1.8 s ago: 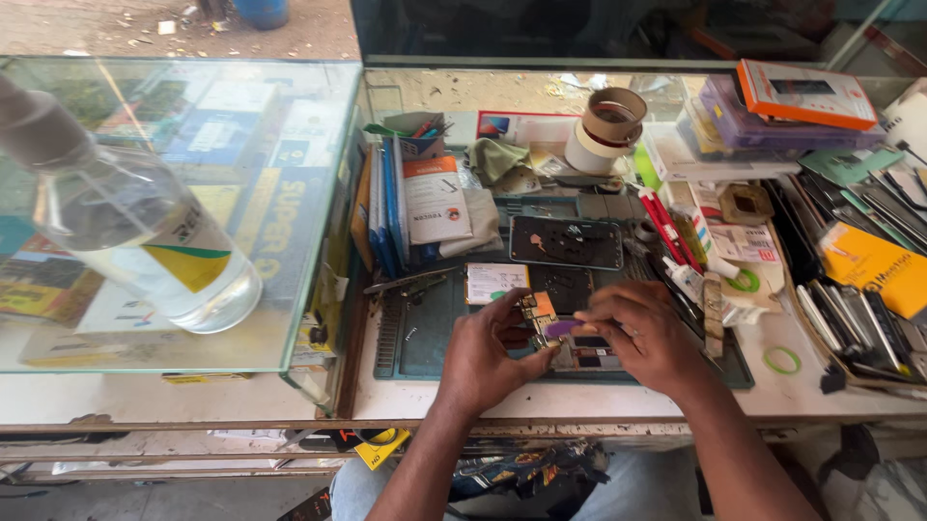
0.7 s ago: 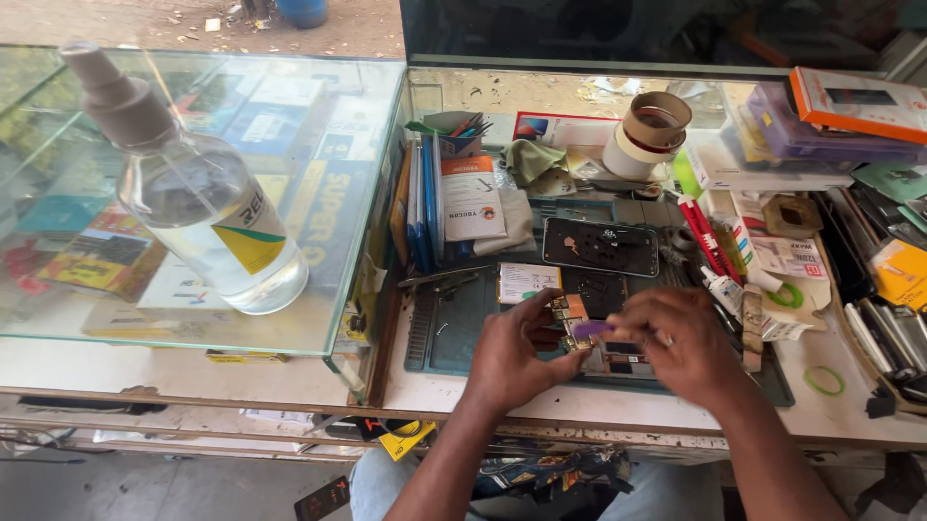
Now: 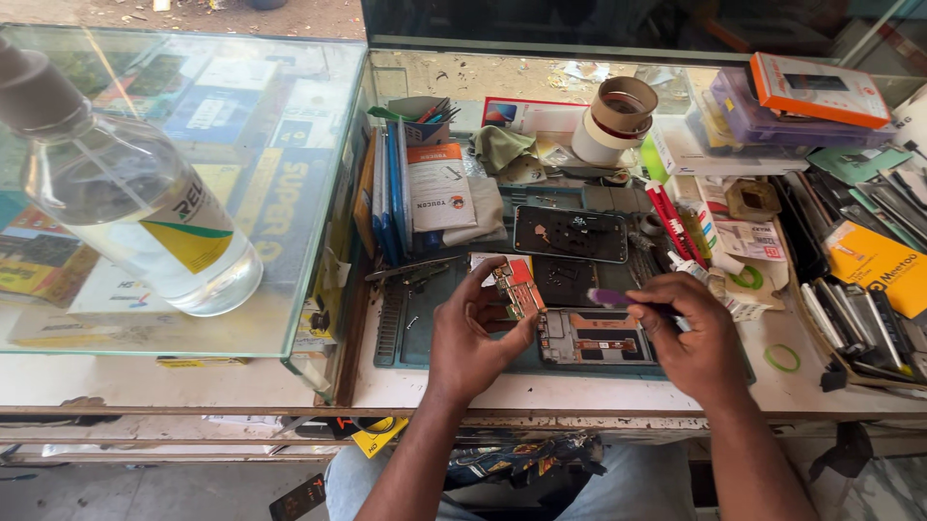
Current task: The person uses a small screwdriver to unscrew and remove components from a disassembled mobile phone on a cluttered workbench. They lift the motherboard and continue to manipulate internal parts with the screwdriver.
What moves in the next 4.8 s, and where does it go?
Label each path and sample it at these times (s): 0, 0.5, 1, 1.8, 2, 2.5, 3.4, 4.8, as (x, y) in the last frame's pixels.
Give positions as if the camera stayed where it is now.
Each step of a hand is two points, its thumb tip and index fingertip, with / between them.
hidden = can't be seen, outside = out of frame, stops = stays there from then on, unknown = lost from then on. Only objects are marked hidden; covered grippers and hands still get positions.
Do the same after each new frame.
small phone motherboard with copper shielding: (520, 288) (534, 299) (535, 302) (540, 308) stops
purple toothbrush: (626, 301) (582, 310) (580, 306) (575, 318) (569, 321) (565, 329) (575, 303) (624, 283)
left hand: (536, 317)/(505, 257) (547, 338)/(520, 268) (552, 340)/(526, 270) (551, 349)/(527, 277) (552, 350)/(527, 278) (551, 350)/(528, 278) (554, 349)/(529, 275) (550, 344)/(529, 269)
right hand: (632, 309)/(636, 293) (593, 317)/(593, 309) (594, 314)/(591, 305) (592, 322)/(581, 315) (588, 327)/(580, 318) (589, 330)/(579, 322) (594, 311)/(589, 299) (624, 291)/(630, 281)

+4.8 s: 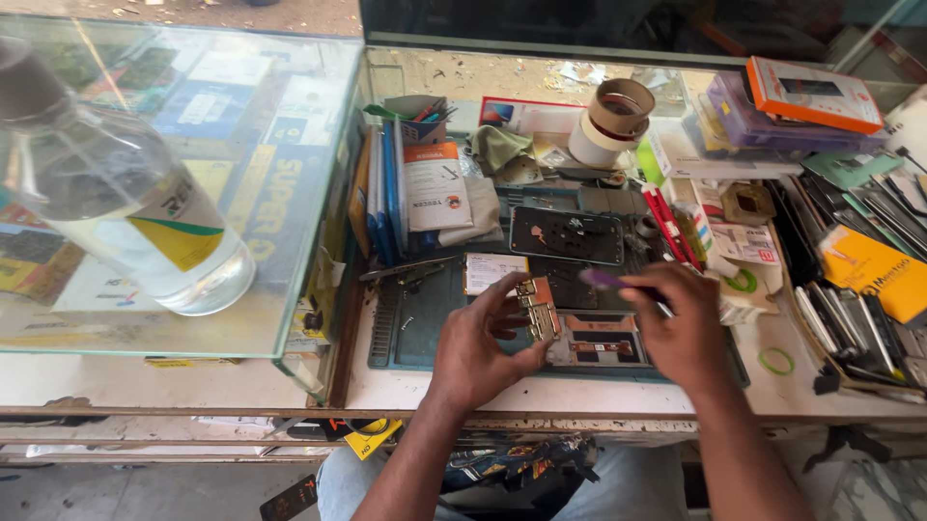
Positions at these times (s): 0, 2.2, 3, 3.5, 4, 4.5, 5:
small phone motherboard with copper shielding: (539, 308) (499, 283) stops
purple toothbrush: (620, 285) (736, 261) (712, 293) stops
thin metal pry tool: hidden (652, 328) (630, 334) (643, 324) (634, 272) (551, 256) (571, 272)
left hand: (546, 346)/(525, 270) (509, 519)/(507, 517) outside outside outside (536, 434)/(518, 375) (544, 431)/(516, 372)
right hand: (619, 293)/(626, 284) (725, 270)/(739, 254) (635, 339)/(643, 337) (648, 342)/(655, 339) (626, 298)/(627, 290) (546, 280)/(541, 275) (561, 305)/(555, 301)

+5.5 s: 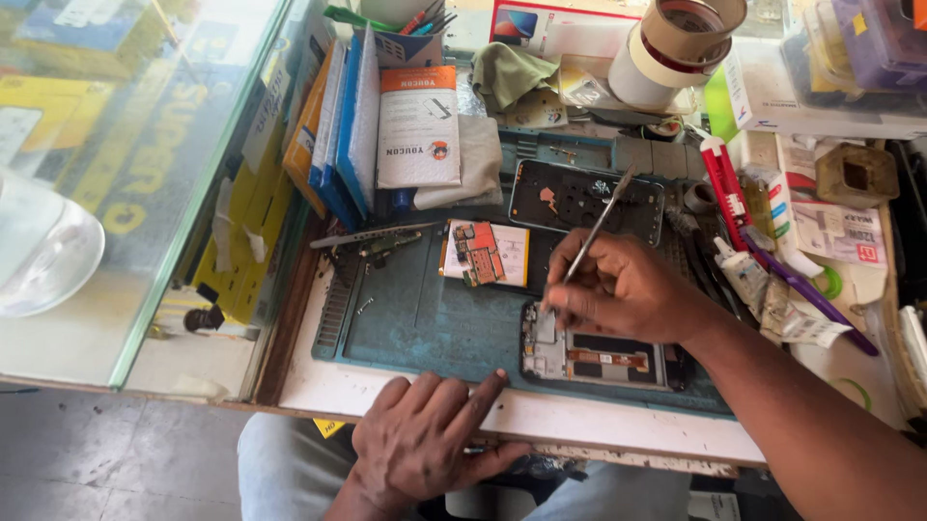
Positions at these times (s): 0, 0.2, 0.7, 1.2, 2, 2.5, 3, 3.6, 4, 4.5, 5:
thin metal pry tool: (587, 243) (602, 233) (628, 218) (607, 238) (574, 259) (569, 260) stops
left hand: (523, 449)/(497, 372) (525, 453)/(492, 370) (527, 457)/(487, 379) (526, 451)/(489, 381) (513, 430)/(489, 379) (513, 427)/(488, 377) (513, 426)/(488, 376) (511, 427)/(488, 377) (504, 421)/(489, 377) stops
right hand: (563, 297)/(558, 286) (593, 245)/(567, 269) (612, 223)/(597, 204) (588, 246)/(561, 241) (550, 297)/(543, 303) (541, 308)/(539, 313) (537, 309)/(537, 315) stops

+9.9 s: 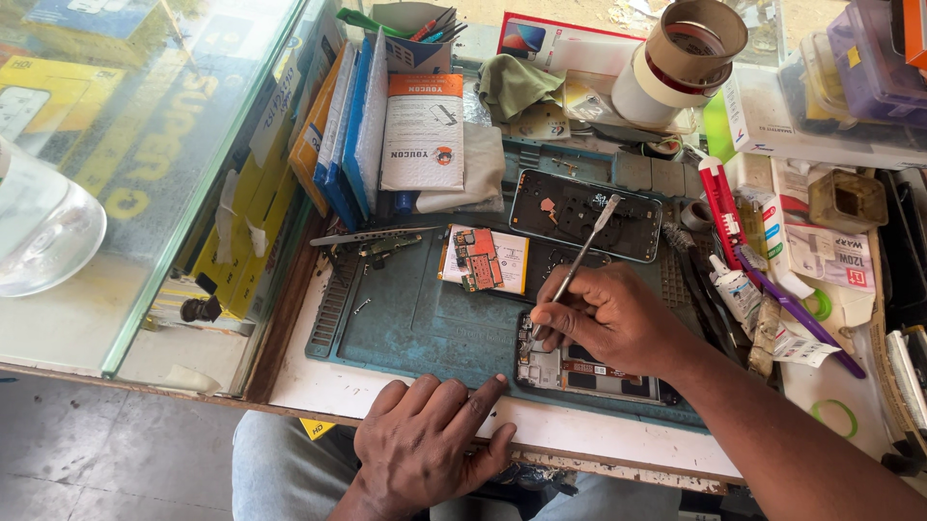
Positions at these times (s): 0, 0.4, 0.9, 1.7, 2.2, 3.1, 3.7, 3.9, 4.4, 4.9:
thin metal pry tool: (575, 266) (576, 265) (575, 267) (575, 266) (575, 263) (574, 265) (573, 262) (572, 260) (575, 263) (607, 281)
left hand: (507, 421)/(495, 377) (507, 421)/(495, 376) (507, 421)/(495, 377) (508, 423)/(495, 377) (509, 423)/(495, 377) (508, 422)/(495, 377) (507, 422)/(495, 375) (509, 429)/(494, 379) (509, 404)/(487, 374) (509, 428)/(457, 387)
right hand: (539, 318)/(542, 322) (538, 317)/(542, 321) (539, 316)/(542, 322) (537, 319)/(542, 323) (537, 319)/(543, 324) (536, 319)/(542, 324) (536, 317)/(541, 323) (535, 317)/(539, 324) (536, 320)/(544, 324) (566, 306)/(548, 297)

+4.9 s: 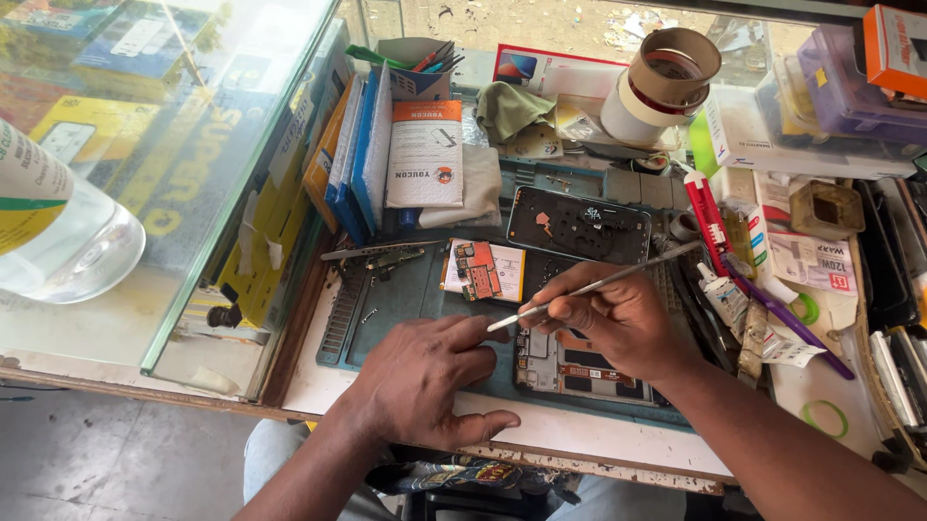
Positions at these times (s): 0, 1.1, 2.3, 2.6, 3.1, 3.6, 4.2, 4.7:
thin metal pry tool: (597, 285) (591, 276) (589, 267) (574, 273) (568, 278) stops
left hand: (509, 424)/(460, 387) (515, 433)/(455, 394) (489, 355)/(469, 348) (477, 327)/(452, 329) (489, 347)/(455, 344) stops
right hand: (560, 309)/(543, 302) (558, 303)/(545, 306) (556, 299)/(554, 309) (544, 311)/(543, 319) (535, 321)/(536, 325) stops

